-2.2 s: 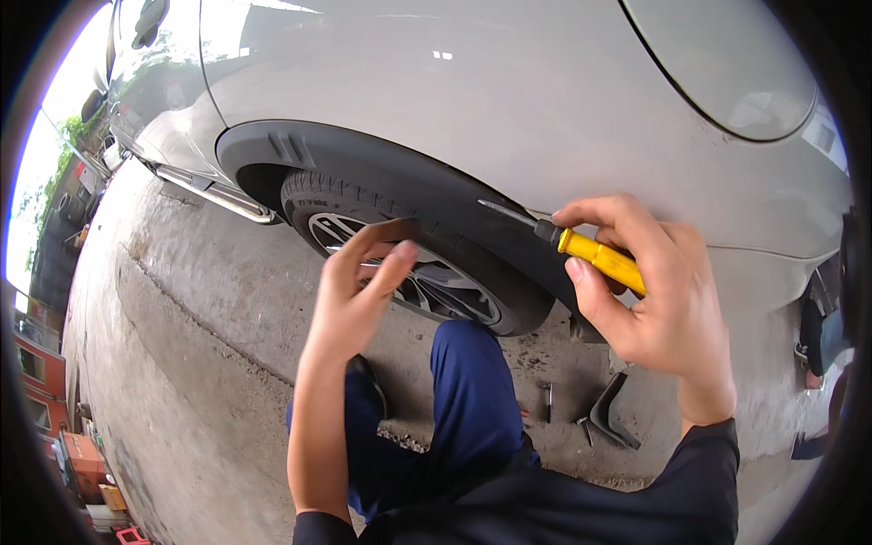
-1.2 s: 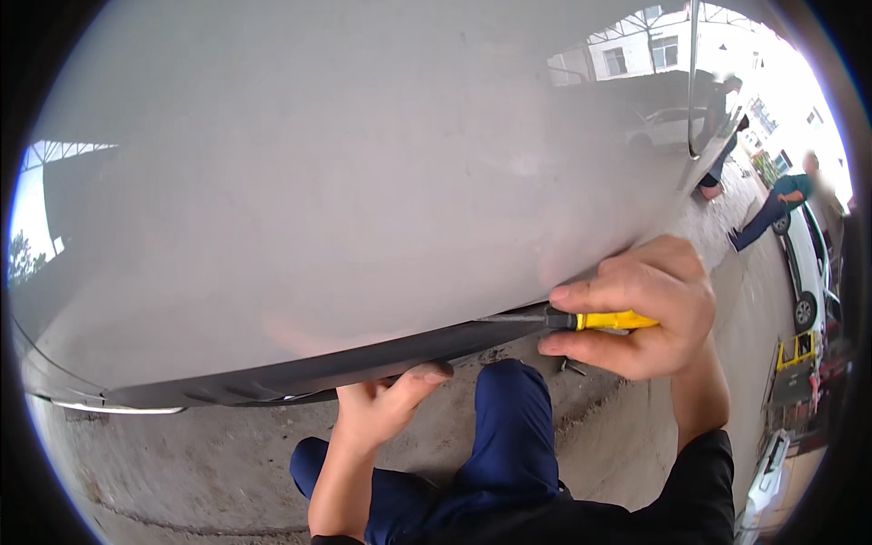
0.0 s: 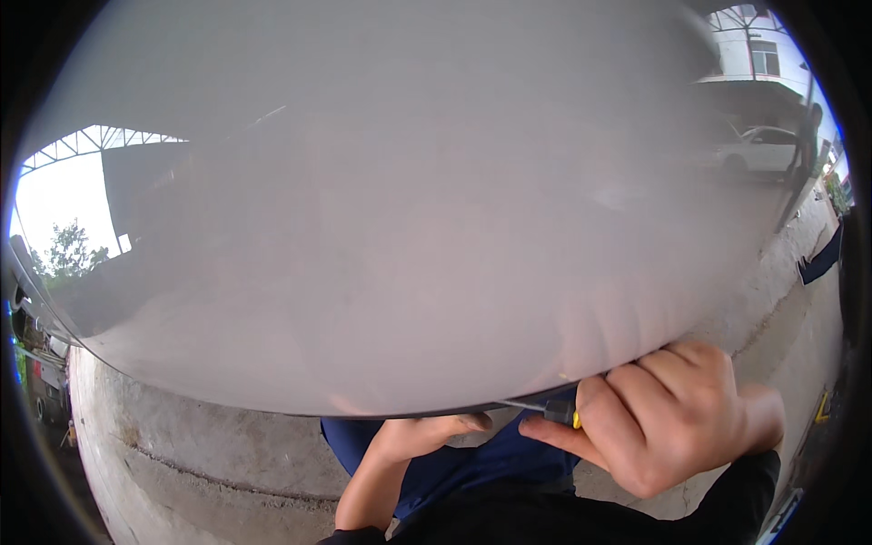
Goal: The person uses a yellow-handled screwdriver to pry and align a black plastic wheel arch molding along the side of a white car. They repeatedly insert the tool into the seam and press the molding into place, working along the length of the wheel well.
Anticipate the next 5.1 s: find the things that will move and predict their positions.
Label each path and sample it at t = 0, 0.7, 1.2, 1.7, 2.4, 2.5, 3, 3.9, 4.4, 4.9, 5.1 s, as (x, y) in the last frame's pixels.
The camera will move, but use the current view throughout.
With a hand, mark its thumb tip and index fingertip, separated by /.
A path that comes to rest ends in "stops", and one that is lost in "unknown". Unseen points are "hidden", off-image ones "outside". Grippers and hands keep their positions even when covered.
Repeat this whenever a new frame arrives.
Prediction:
yellow-handled screwdriver: (572, 416) (558, 410) (550, 413) (541, 409) (534, 410) (538, 412) (539, 412) (555, 425) (627, 432) (676, 389) (670, 381)
left hand: (487, 412)/(482, 396) (481, 408)/(477, 401) (482, 409)/(476, 394) (480, 408)/(476, 392) (481, 404)/(477, 383) (483, 404)/(480, 384) (493, 405)/(489, 374) (480, 411)/(477, 384) (497, 437)/(490, 397) (558, 402)/(537, 351) (550, 408)/(522, 348)
right hand: (555, 417)/(617, 395) (543, 413)/(609, 393) (532, 418)/(600, 401) (520, 415)/(584, 399) (509, 422)/(580, 410) (513, 424)/(584, 411) (512, 411)/(584, 404) (539, 436)/(592, 422) (605, 457)/(672, 425) (657, 396)/(676, 376) (655, 388)/(674, 362)

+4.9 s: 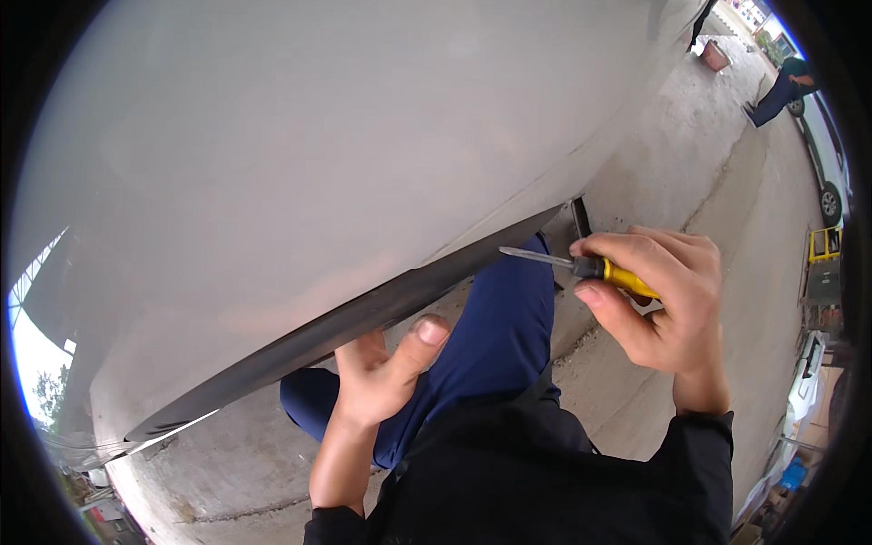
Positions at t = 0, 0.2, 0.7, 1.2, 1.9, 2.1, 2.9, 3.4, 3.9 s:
yellow-handled screwdriver: (601, 268) (589, 258) (562, 276) (575, 267) (559, 272) (581, 274) (369, 391) (364, 420) (487, 375)
left hand: (438, 326)/(401, 271) (424, 338)/(377, 275) (413, 317)/(384, 273) (426, 312)/(409, 289) (426, 309)/(408, 286) (438, 301)/(430, 288) (277, 394)/(257, 336) (259, 385)/(259, 348) (251, 406)/(256, 349)
right hand: (576, 285)/(594, 250) (570, 274)/(585, 231) (577, 304)/(594, 255) (560, 298)/(585, 250) (567, 291)/(591, 253) (575, 289)/(599, 262) (437, 386)/(332, 347) (415, 438)/(321, 361) (509, 388)/(475, 317)

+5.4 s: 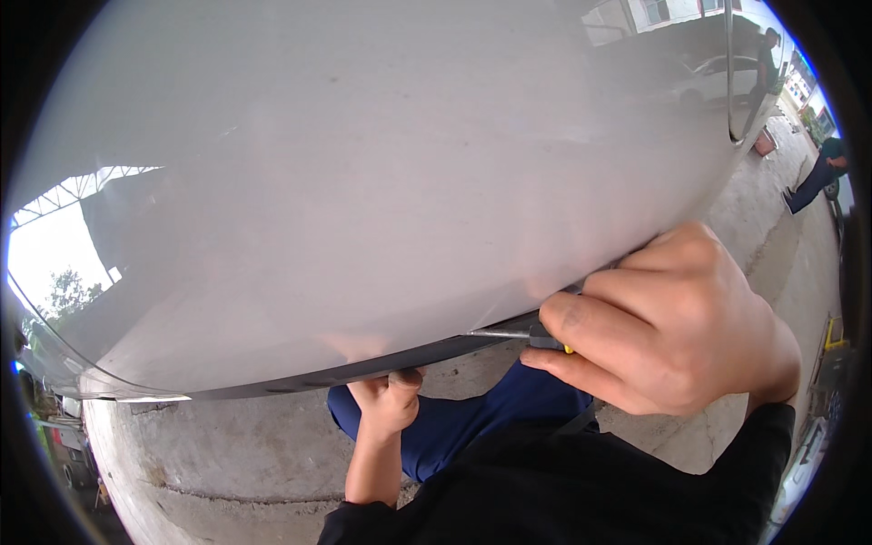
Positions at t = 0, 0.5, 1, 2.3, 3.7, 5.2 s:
yellow-handled screwdriver: (556, 339) (520, 353) (518, 354) (456, 361) (503, 383) (521, 398)
left hand: (407, 370)/(409, 355) (425, 371)/(413, 349) (431, 377)/(409, 346) (426, 381)/(424, 358) (450, 425)/(434, 405) (446, 362)/(434, 345)
right hand: (575, 357)/(584, 318) (552, 359)/(555, 319) (538, 354)/(545, 319) (437, 358)/(537, 278) (593, 538)/(617, 412) (539, 491)/(557, 390)

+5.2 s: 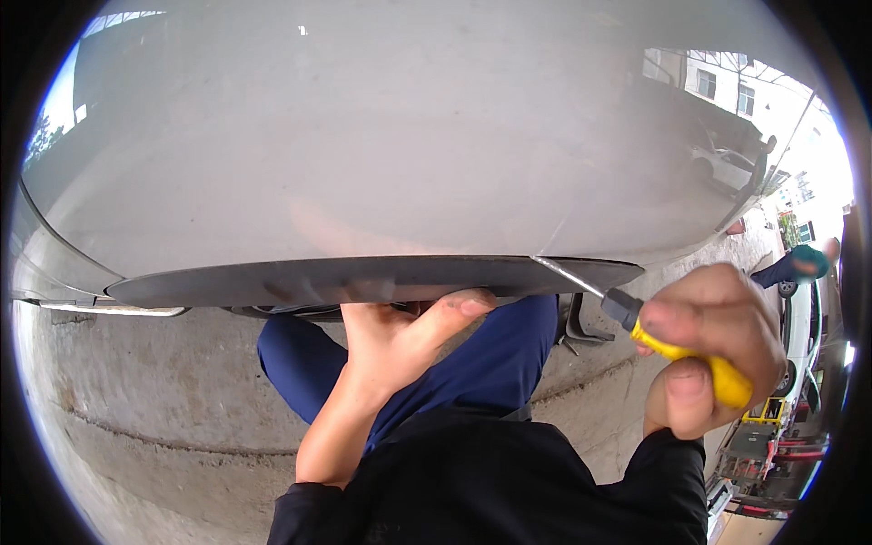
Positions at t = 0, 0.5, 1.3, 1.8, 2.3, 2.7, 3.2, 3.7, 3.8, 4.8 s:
yellow-handled screwdriver: (636, 319) (637, 304) (592, 357) (584, 368) (608, 357) (598, 380) (587, 335) (613, 333) (565, 354) (170, 286)
left hand: (487, 297)/(471, 277) (485, 295)/(469, 278) (484, 298)/(471, 285) (484, 301)/(470, 284) (441, 305)/(427, 273) (363, 297)/(379, 271) (392, 296)/(385, 256) (263, 307)/(312, 260) (186, 313)/(250, 264) (171, 270)/(231, 264)
right hand: (669, 407)/(656, 319) (689, 312)/(662, 298) (585, 403)/(589, 361) (581, 408)/(574, 372) (608, 407)/(605, 362) (629, 437)/(618, 374) (594, 350)/(590, 325) (614, 378)/(623, 325) (553, 408)/(570, 345) (176, 335)/(164, 270)

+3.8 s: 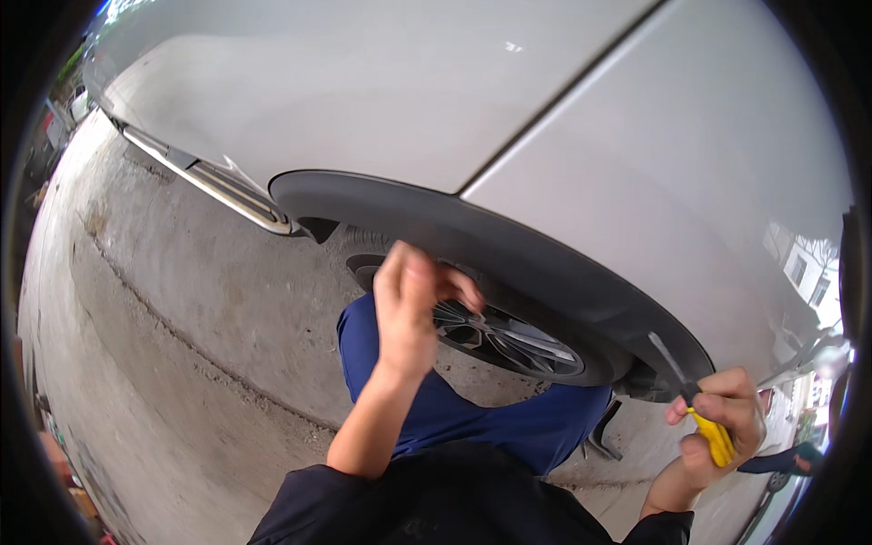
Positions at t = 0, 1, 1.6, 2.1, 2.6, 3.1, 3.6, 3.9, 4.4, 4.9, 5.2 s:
yellow-handled screwdriver: (694, 405) (532, 251) (577, 314) (575, 313) (622, 320) (587, 365) (713, 402) (713, 411) (709, 412) (706, 419) (693, 429)
left hand: (405, 258)/(464, 252) (411, 213)/(457, 243) (406, 233)/(456, 238) (397, 242)/(450, 226) (390, 231)/(448, 216) (404, 256)/(457, 233) (630, 354)/(617, 317) (633, 367)/(620, 329) (653, 383)/(642, 359) (649, 391)/(641, 371) (649, 401)/(646, 379)
right hand: (677, 435)/(696, 402) (546, 296)/(536, 236) (582, 348)/(567, 303) (583, 338)/(600, 273) (586, 368)/(629, 311) (591, 377)/(588, 344) (703, 411)/(717, 386) (709, 418)/(725, 393) (706, 419)/(724, 394) (703, 427)/(719, 400) (687, 442)/(706, 411)

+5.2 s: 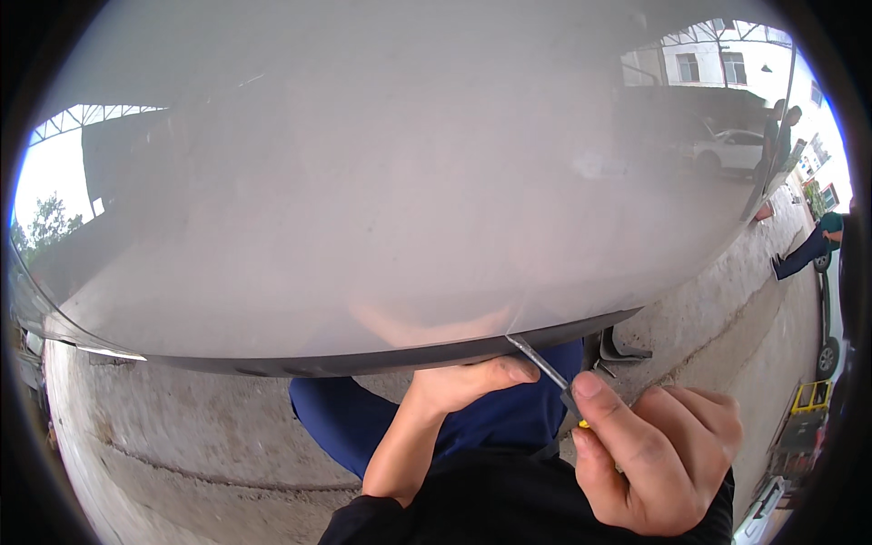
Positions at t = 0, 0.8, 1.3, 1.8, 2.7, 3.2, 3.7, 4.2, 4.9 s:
yellow-handled screwdriver: (579, 411) (608, 347) (594, 359) (585, 382) (585, 351) (515, 361) (513, 368) (518, 366) (532, 327)
left hand: (532, 368)/(522, 338) (537, 372)/(534, 327) (526, 374)/(527, 344) (527, 356)/(519, 339) (535, 361)/(522, 325) (529, 358)/(528, 328) (519, 357)/(517, 327) (517, 359)/(515, 328) (524, 361)/(523, 331)
right hand: (584, 428)/(589, 378) (625, 374)/(616, 330) (582, 380)/(584, 334) (591, 399)/(589, 351) (574, 371)/(570, 319) (535, 395)/(525, 340) (526, 392)/(512, 340) (550, 402)/(528, 339) (760, 191)/(743, 66)

